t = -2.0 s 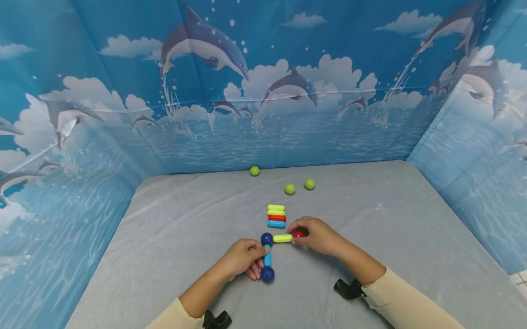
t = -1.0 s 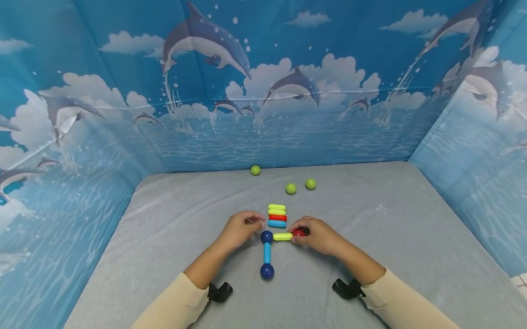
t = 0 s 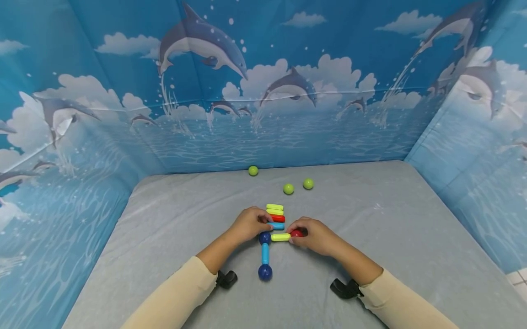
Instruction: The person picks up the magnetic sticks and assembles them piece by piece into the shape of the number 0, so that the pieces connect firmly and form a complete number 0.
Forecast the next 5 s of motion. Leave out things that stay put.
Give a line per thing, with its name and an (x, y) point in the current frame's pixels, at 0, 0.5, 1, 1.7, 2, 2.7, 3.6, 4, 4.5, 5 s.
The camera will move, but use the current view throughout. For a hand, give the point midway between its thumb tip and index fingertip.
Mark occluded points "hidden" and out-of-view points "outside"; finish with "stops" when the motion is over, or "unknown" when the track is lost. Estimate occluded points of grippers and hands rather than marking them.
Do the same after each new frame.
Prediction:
magnetic stick and ball assembly: (265, 249) (265, 249) (266, 250) (265, 250) (265, 249) (266, 240) stops
light blue magnetic stick: (277, 226) (269, 225) (251, 232) (248, 257) (250, 262) (255, 273) (271, 279) stops
left hand: (281, 226) (273, 226) (257, 236) (256, 260) (259, 264) (263, 276) (279, 282) (279, 280) (280, 260) (279, 259)

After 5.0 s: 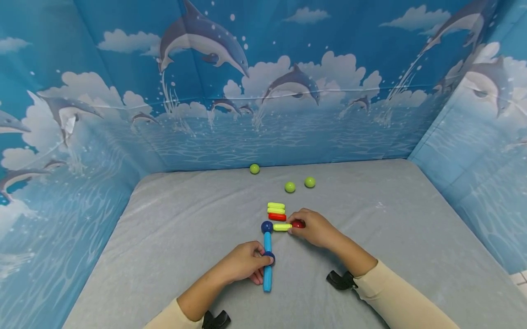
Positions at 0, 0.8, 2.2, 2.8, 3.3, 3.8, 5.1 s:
green magnetic ball: (290, 187) (290, 187) (290, 187) (293, 190) (301, 200) (311, 218) (290, 279)
right hand: (296, 228) (297, 213) (297, 185) (299, 188) (308, 199) (318, 217) (296, 279)

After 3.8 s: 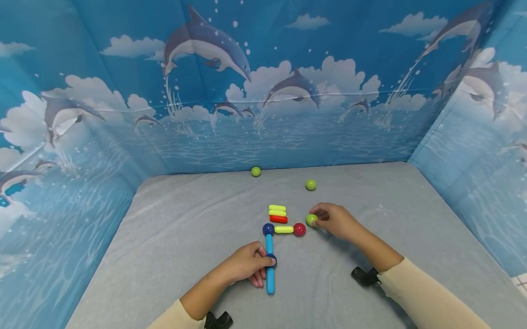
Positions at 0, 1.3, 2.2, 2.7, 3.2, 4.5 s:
green magnetic ball: (312, 220) (291, 280) (272, 300) (270, 297) stops
right hand: (319, 219) (297, 280) (278, 301) (277, 297) (280, 282) (303, 223)

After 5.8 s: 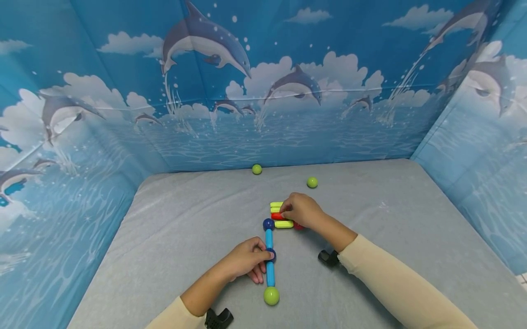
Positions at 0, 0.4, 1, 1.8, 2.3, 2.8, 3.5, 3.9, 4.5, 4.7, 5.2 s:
red magnetic stick: (279, 217) (279, 217) (282, 210) (288, 249) (291, 280) (289, 292) (289, 296) (289, 289) stops
right hand: (290, 215) (290, 217) (293, 211) (300, 250) (301, 280) (298, 293) (296, 298) (297, 292) (297, 291) unknown

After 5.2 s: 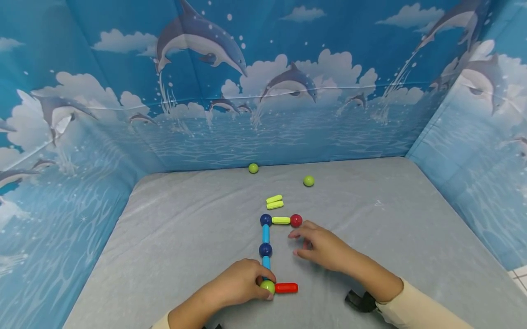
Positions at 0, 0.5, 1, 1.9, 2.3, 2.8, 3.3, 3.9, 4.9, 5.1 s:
green magnetic ball: (309, 181) (309, 181) (309, 181) (308, 180) (309, 181) (315, 193) (316, 219) (310, 252) (306, 277) (306, 278)
right hand: (299, 247) (302, 220) (298, 213) (315, 178) (315, 179) (320, 193) (322, 218) (317, 252) (313, 279) (313, 279)

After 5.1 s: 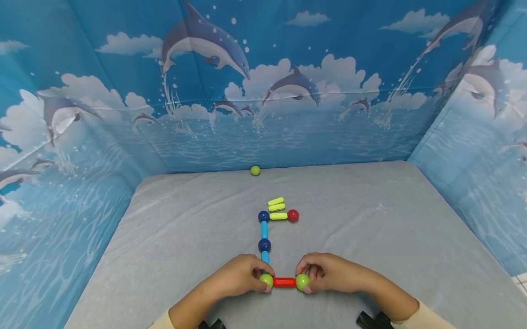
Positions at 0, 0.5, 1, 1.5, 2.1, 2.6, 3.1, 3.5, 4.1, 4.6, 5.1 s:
yellow magnetic stick: (277, 207) (277, 207) (277, 207) (277, 207) (277, 207) (277, 207) (277, 207) (277, 208) (284, 202) (297, 200) (305, 209)
right hand: (310, 283) (309, 282) (307, 277) (302, 244) (292, 212) (289, 203) (286, 206) (286, 207) (294, 204) (306, 202) (312, 206)

